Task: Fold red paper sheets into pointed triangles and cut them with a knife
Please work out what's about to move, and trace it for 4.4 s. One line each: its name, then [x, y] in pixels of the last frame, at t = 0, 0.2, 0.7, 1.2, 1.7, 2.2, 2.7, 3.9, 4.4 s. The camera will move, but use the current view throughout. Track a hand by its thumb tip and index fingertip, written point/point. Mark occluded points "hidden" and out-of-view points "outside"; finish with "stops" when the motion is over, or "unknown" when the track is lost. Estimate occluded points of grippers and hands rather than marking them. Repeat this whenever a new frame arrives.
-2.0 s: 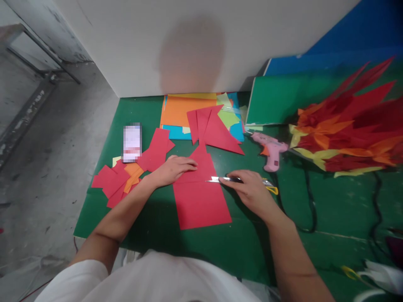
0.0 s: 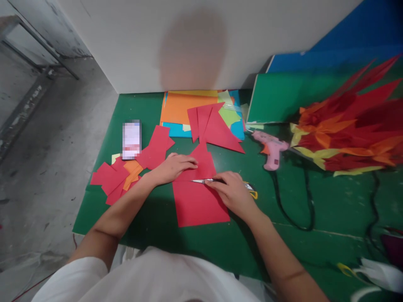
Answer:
yellow utility knife: [225, 184] [221, 184] [218, 186] [244, 182] [224, 182] [215, 185] [211, 186] [234, 162] [239, 169]
left hand: [187, 164]/[197, 169] [186, 165]/[197, 169] [185, 165]/[197, 169] [185, 164]/[195, 166] [186, 165]/[194, 170] [189, 166]/[194, 169] [189, 165]/[192, 171] [193, 183]/[200, 164] [193, 183]/[201, 170]
right hand: [214, 184]/[205, 183] [214, 185]/[206, 184] [218, 187]/[208, 186] [236, 182]/[227, 178] [218, 182]/[209, 181] [206, 185]/[198, 183] [206, 187]/[196, 184] [236, 166]/[232, 156] [201, 158]/[186, 149]

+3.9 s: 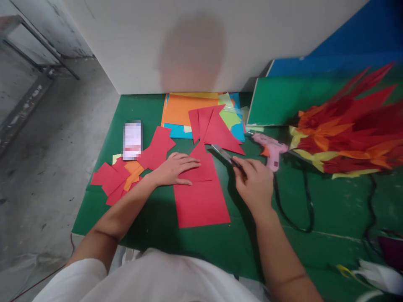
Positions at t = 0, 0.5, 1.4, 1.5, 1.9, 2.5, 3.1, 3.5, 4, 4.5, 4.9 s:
yellow utility knife: [236, 164] [243, 173] stops
folded red paper triangle: [203, 164] [198, 162] [219, 131] stops
red paper offcut strip: hidden [193, 178] [162, 157] [162, 158] [162, 152] stops
red paper sheet: [201, 199] [201, 199] [201, 199] [201, 199] [201, 199] [200, 190] [199, 194] [201, 188] [201, 184] [198, 183] [198, 177]
left hand: [193, 184]/[201, 165] [194, 184]/[201, 171] [164, 157]/[165, 150] [163, 157]/[164, 150] [177, 171]/[178, 153] [182, 165]/[186, 159] [187, 161]/[185, 161] [185, 158]/[185, 152] [191, 186]/[186, 169] [187, 188]/[185, 168] [183, 189]/[186, 168]
right hand: [236, 167]/[232, 157] [202, 160]/[187, 150] [238, 140]/[227, 132] [237, 140]/[228, 130] [202, 169]/[201, 155] [210, 168]/[219, 147] [220, 162]/[221, 158] [223, 162]/[225, 153] [203, 179]/[194, 178] [199, 182]/[191, 181] [194, 189]/[186, 187]

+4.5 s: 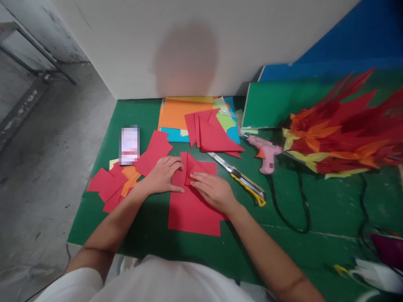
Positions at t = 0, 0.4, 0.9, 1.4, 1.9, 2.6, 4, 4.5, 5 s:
left hand: [185, 191]/[183, 171] [181, 193]/[184, 171] [184, 191]/[188, 169] [185, 202]/[184, 169] [184, 201]/[185, 170] [185, 200]/[186, 170] [187, 188]/[185, 169] stops
right hand: [196, 186]/[189, 184] [192, 192]/[184, 191] [194, 191]/[185, 191] [193, 193]/[184, 192] [192, 195]/[184, 193] [192, 196]/[184, 194] [190, 197]/[184, 196] [191, 173]/[182, 170] [192, 171]/[181, 167]

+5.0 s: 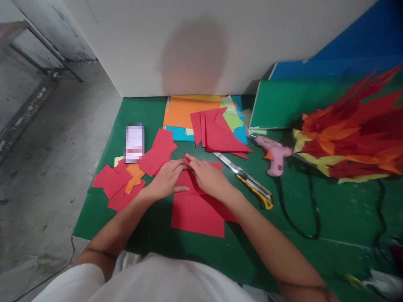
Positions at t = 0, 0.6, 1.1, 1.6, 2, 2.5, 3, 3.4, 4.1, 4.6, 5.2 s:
red paper sheet: [196, 182] [196, 182] [198, 181] [198, 180] [199, 181] [200, 182] [196, 170] [196, 174] [187, 172] [203, 201] [207, 204]
left hand: [190, 188]/[189, 170] [190, 188]/[188, 170] [189, 188]/[188, 172] [189, 164]/[199, 159] [196, 163]/[198, 165] [197, 163]/[199, 167] [185, 151]/[175, 138] [188, 153]/[184, 155] [164, 139]/[162, 146] [203, 171]/[199, 173] [206, 175]/[202, 176]
right hand: [196, 171]/[186, 166] [196, 171]/[186, 164] [206, 179]/[198, 176] [207, 177]/[200, 175] [204, 175]/[200, 166] [204, 169]/[203, 171] [207, 167]/[208, 170] [203, 171]/[206, 176] [207, 174]/[213, 180] [206, 165]/[206, 164] [208, 163]/[209, 165]

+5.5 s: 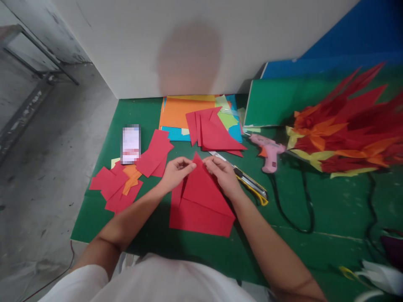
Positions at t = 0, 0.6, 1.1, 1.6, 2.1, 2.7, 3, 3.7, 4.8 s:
red paper sheet: [203, 190] [187, 168] [195, 160] [195, 180] [194, 182] [193, 183] [192, 185] [192, 187] [190, 175]
left hand: [198, 165]/[192, 167] [156, 142]/[156, 146] [170, 148]/[160, 145] [178, 148]/[186, 148] [190, 162]/[189, 153] [189, 162]/[191, 158] [189, 162]/[193, 163] [192, 167]/[195, 159] [189, 162]/[188, 171]
right hand: [205, 161]/[203, 166] [214, 163]/[216, 168] [204, 171]/[205, 169] [209, 195]/[192, 194] [214, 193]/[199, 194] [218, 193]/[199, 196] [208, 193]/[200, 198] [216, 192]/[203, 195] [198, 177]/[205, 181]

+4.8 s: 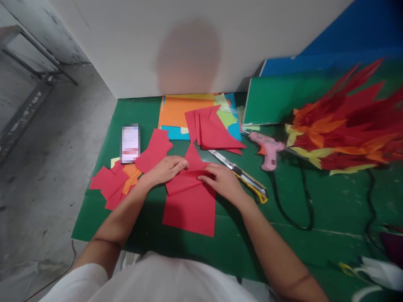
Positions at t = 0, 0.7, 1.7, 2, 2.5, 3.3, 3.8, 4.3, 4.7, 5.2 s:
left hand: [188, 161]/[187, 170] [192, 171]/[195, 171] [192, 175]/[197, 172] [192, 174]/[197, 172] [192, 174]/[197, 173] [191, 174]/[197, 173] [192, 174]/[197, 172] [192, 174]/[198, 172] [192, 174]/[198, 172] [195, 192]/[198, 162]
right hand: [197, 175]/[204, 179] [196, 170]/[202, 171] [205, 171]/[203, 167] [213, 173]/[209, 175] [217, 180]/[206, 178] [202, 188]/[197, 183] [186, 196]/[181, 190] [176, 202]/[170, 196] [214, 185]/[208, 180] [236, 175]/[230, 162]

